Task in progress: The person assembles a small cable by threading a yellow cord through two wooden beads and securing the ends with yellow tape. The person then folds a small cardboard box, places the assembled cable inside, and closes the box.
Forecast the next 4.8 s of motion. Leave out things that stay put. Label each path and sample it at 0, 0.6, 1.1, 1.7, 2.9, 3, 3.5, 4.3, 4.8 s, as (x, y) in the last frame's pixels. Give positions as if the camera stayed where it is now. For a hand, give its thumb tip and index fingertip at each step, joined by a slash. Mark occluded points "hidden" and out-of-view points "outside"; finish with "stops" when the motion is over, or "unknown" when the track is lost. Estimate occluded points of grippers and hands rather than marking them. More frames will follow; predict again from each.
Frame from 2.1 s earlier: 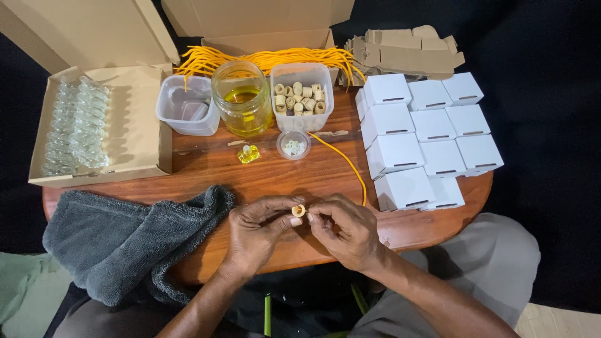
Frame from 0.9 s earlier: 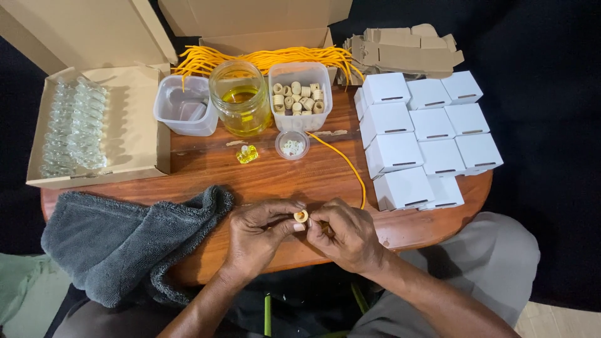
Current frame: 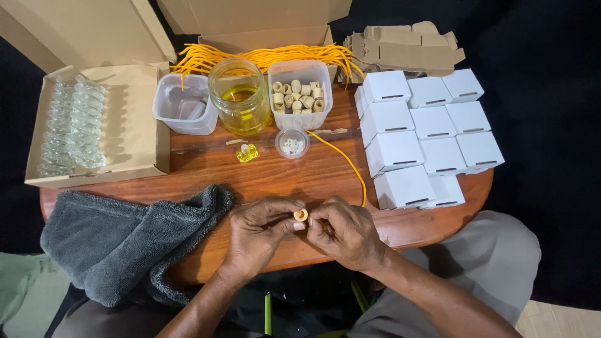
yellow cord: (362, 186) (362, 188) (363, 188) (363, 188) (337, 185) (282, 204) (270, 211) (289, 232) (291, 205)
wooden cylindrical cap: (300, 215) (295, 213) (300, 214) (299, 215) (300, 212) (298, 212) (294, 217) (274, 233) hidden
left hand: (308, 221)/(301, 208) (301, 219)/(295, 203) (303, 217)/(300, 204) (302, 222)/(297, 203) (229, 178)/(238, 177) (204, 168)/(210, 169) (159, 159)/(161, 157) (271, 186)/(286, 185) (283, 191)/(292, 193)
right hand: (310, 214)/(315, 219) (306, 219)/(308, 221) (306, 219)/(311, 219) (308, 214)/(308, 219) (303, 220)/(300, 208) (302, 221)/(299, 208) (292, 220)/(288, 213) (308, 215)/(315, 215) (309, 205)/(306, 204)

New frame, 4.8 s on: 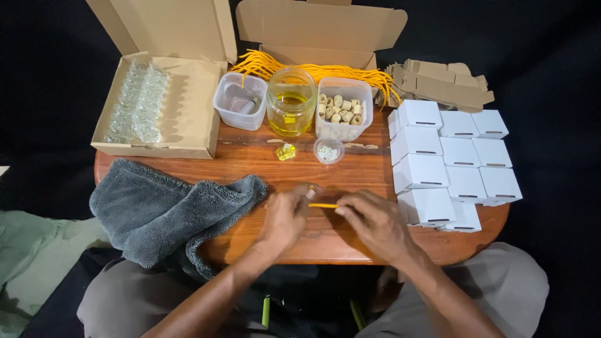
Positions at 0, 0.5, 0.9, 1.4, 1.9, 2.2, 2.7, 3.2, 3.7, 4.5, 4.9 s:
yellow cord: (322, 206) (318, 192) (316, 217) (275, 219) (334, 217) (359, 195) (349, 183) (356, 192) (342, 183) (356, 185) (356, 181)
wooden cylindrical cap: hidden hidden hidden (276, 214) hidden hidden hidden (283, 211) (278, 189) (301, 203) (301, 187)
left hand: (316, 192)/(322, 196) (284, 180)/(289, 187) (315, 198)/(321, 202) (328, 221)/(321, 236) (339, 217)/(338, 231) (315, 213)/(313, 226) (284, 191)/(295, 191) (291, 222)/(313, 208) (284, 192)/(282, 171) (302, 211)/(312, 191) (298, 186)/(309, 169)
right hand: (340, 207)/(337, 206) (358, 194)/(346, 191) (341, 220)/(329, 223) (334, 225)/(334, 209) (347, 217)/(337, 214) (420, 169)/(412, 182) (417, 170)/(413, 184) (430, 162)/(424, 177) (406, 168)/(406, 176) (412, 164)/(416, 172) (404, 169)/(409, 179)

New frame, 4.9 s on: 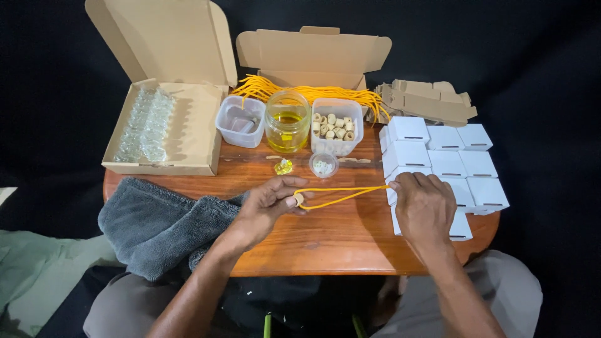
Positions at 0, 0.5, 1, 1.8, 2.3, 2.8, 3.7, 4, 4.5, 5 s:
yellow cord: (349, 192) (354, 189) (331, 202) (290, 201) (296, 198) stops
wooden cylindrical cap: (298, 199) (297, 200) (275, 202) (270, 208) stops
left hand: (295, 199)/(305, 182) (306, 203)/(311, 192) (280, 204)/(285, 190) (328, 229)/(334, 226) (329, 220)/(334, 217) stops
right hand: (395, 181)/(400, 189) (402, 174)/(407, 182) (377, 192)/(376, 198) (330, 220)/(334, 224) (351, 135)/(350, 136) (349, 137)/(350, 128) (347, 138)/(350, 134) (350, 139)/(350, 137) (349, 140)/(352, 137) (345, 139)/(356, 137)

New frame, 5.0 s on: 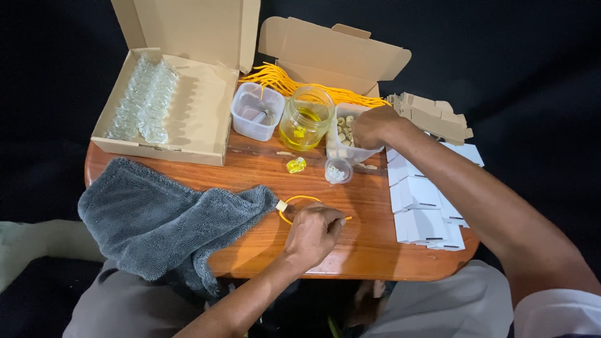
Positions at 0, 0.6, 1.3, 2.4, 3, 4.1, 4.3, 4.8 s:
left hand: (341, 223)/(346, 219) (337, 216)/(342, 212) (334, 212)/(339, 210) (337, 214)/(342, 209) (338, 217)/(343, 212) (339, 220)/(331, 227) (339, 220)/(331, 227) (339, 221)/(342, 219)
right hand: (359, 142)/(367, 142) (370, 137)/(363, 136) (348, 210)/(345, 203) (349, 207)/(348, 200) (346, 211)/(346, 203) stops

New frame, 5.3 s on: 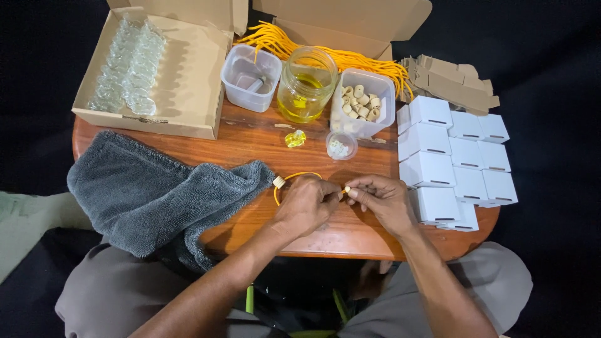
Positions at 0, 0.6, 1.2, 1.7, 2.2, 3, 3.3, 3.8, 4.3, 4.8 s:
yellow cord: (304, 173) (298, 172) (306, 172) (302, 173) (281, 197) (393, 176) (362, 193) (358, 194) (371, 200) (366, 201)
wooden cylindrical cap: (279, 181) (279, 181) (279, 181) (279, 181) (279, 181) (319, 190) (334, 193) stops
left hand: (340, 200)/(336, 203) (337, 200)/(330, 206) (340, 196)/(345, 193) (339, 196)/(342, 191) (350, 198)/(350, 192) (344, 191)/(350, 183) (347, 199)/(348, 182) (347, 202)/(347, 187) (347, 207)/(348, 190) (338, 189)/(339, 183)
right hand: (350, 192)/(348, 185) (353, 195)/(351, 187) (349, 193)/(348, 185) (346, 195)/(344, 190) (358, 191)/(354, 193) (469, 154)/(470, 154) (356, 202)/(352, 181) (363, 193)/(352, 193) (358, 199)/(352, 196) (355, 198)/(353, 195)

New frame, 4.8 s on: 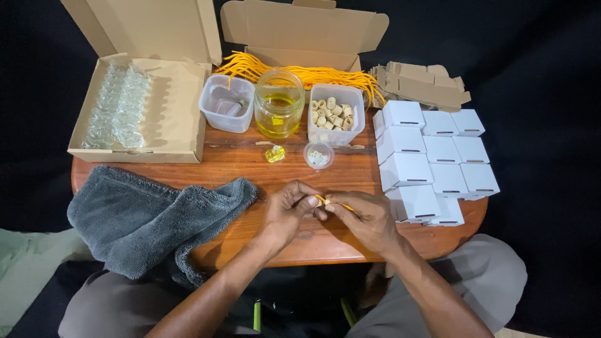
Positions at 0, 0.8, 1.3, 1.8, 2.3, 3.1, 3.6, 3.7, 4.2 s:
yellow cord: (344, 206) (328, 199) (341, 205) (333, 199) (337, 187) (338, 193) (339, 196) (336, 195) hidden
wooden cylindrical cap: (320, 204) (320, 201) (318, 198) (326, 198) (328, 187) (331, 198) stops
small wooden bead: (327, 202) (329, 202) (328, 203) (337, 201) (340, 186) (341, 193) (341, 197) (339, 193) hidden
small glass bottle of yellow liquid: (274, 154) (274, 154) (274, 154) (274, 154) (285, 158) (320, 202) stops
left hand: (318, 196)/(320, 191) (329, 209)/(332, 200) (322, 202)/(328, 197) (285, 167)/(264, 149) (285, 168)/(277, 151) (325, 208)/(323, 199) (326, 211)/(328, 195) stops
right hand: (329, 203)/(327, 201) (330, 201)/(327, 208) (326, 208)/(328, 187) (329, 202)/(325, 193) (332, 190)/(324, 179) (338, 195)/(325, 192) (330, 207)/(337, 199) (325, 213)/(322, 186) (333, 206)/(325, 196)

